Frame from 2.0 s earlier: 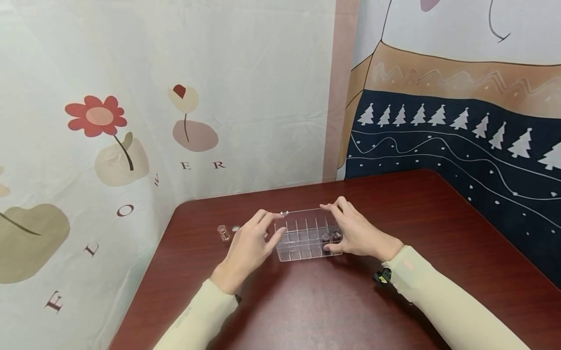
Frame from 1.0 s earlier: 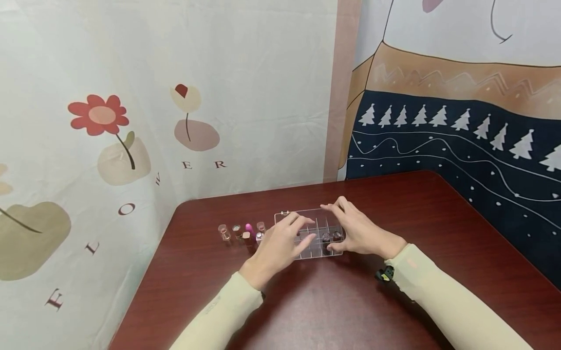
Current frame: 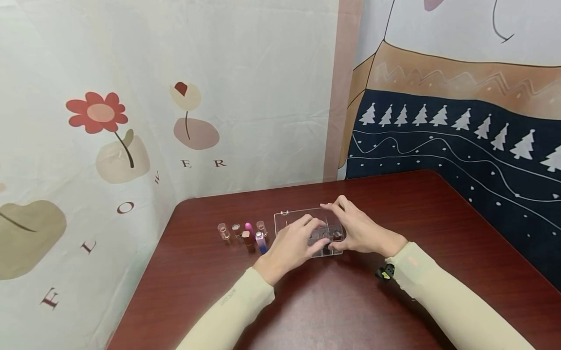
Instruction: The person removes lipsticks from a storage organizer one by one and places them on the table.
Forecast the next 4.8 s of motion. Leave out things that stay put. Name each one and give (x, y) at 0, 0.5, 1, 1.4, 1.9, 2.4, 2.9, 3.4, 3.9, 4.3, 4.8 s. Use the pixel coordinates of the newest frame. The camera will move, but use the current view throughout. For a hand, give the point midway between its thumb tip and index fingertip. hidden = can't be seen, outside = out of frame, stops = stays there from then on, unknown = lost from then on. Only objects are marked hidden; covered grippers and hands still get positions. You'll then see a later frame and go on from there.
black lipstick tube: (326, 245) (327, 244) (327, 244) (327, 240) (327, 237) (326, 233) (319, 231) (306, 230) (293, 231) (281, 229) (268, 227)
left hand: (318, 234) (321, 237) (321, 237) (321, 234) (322, 230) (321, 228) (312, 226) (298, 225) (283, 225) (271, 223) (257, 222)

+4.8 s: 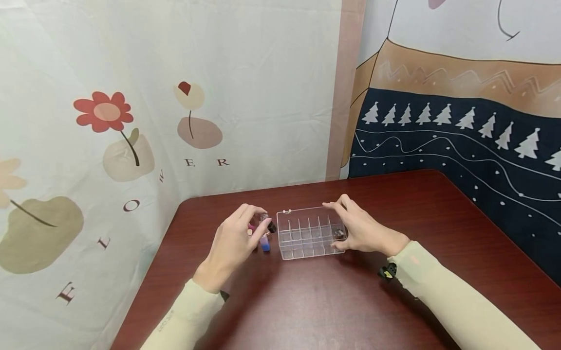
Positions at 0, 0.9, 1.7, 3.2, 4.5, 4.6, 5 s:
black lipstick tube: (270, 226) (245, 226) (237, 230) (241, 241) stops
left hand: (259, 220) (234, 221) (226, 225) (232, 237) (229, 232) (230, 230) (236, 226)

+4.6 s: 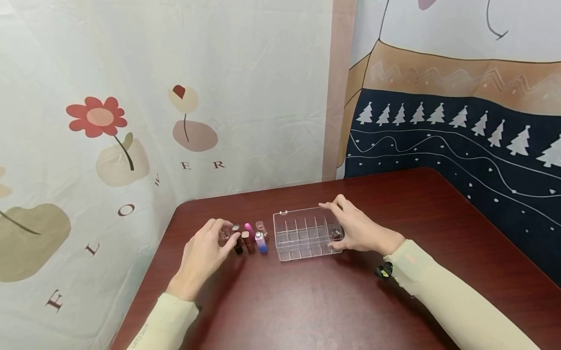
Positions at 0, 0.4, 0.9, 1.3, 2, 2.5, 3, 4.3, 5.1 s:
left hand: (227, 232) (232, 228) (245, 225) (258, 225) (287, 224) (308, 229) (323, 233) (331, 236) (330, 233)
right hand: (317, 227) (317, 227) (318, 226) (320, 225) (325, 224) stops

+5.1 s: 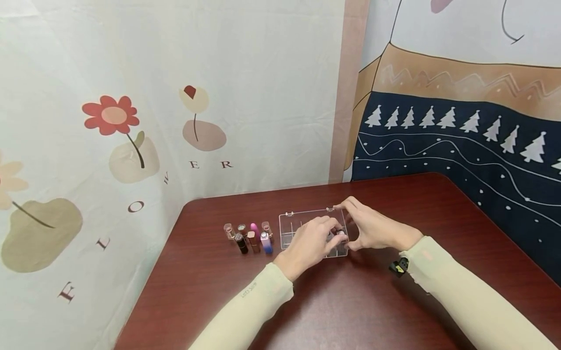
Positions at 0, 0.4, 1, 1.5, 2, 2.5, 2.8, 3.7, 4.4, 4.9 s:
clear and silver lipstick tube: (340, 236) (340, 234) (337, 231) (325, 228) (305, 225) (284, 223) (270, 223) (241, 225) (227, 230) (226, 236)
left hand: (336, 235) (334, 231) (330, 226) (318, 223) (298, 221) (275, 219) (261, 219) (230, 221) (216, 225) (214, 230)

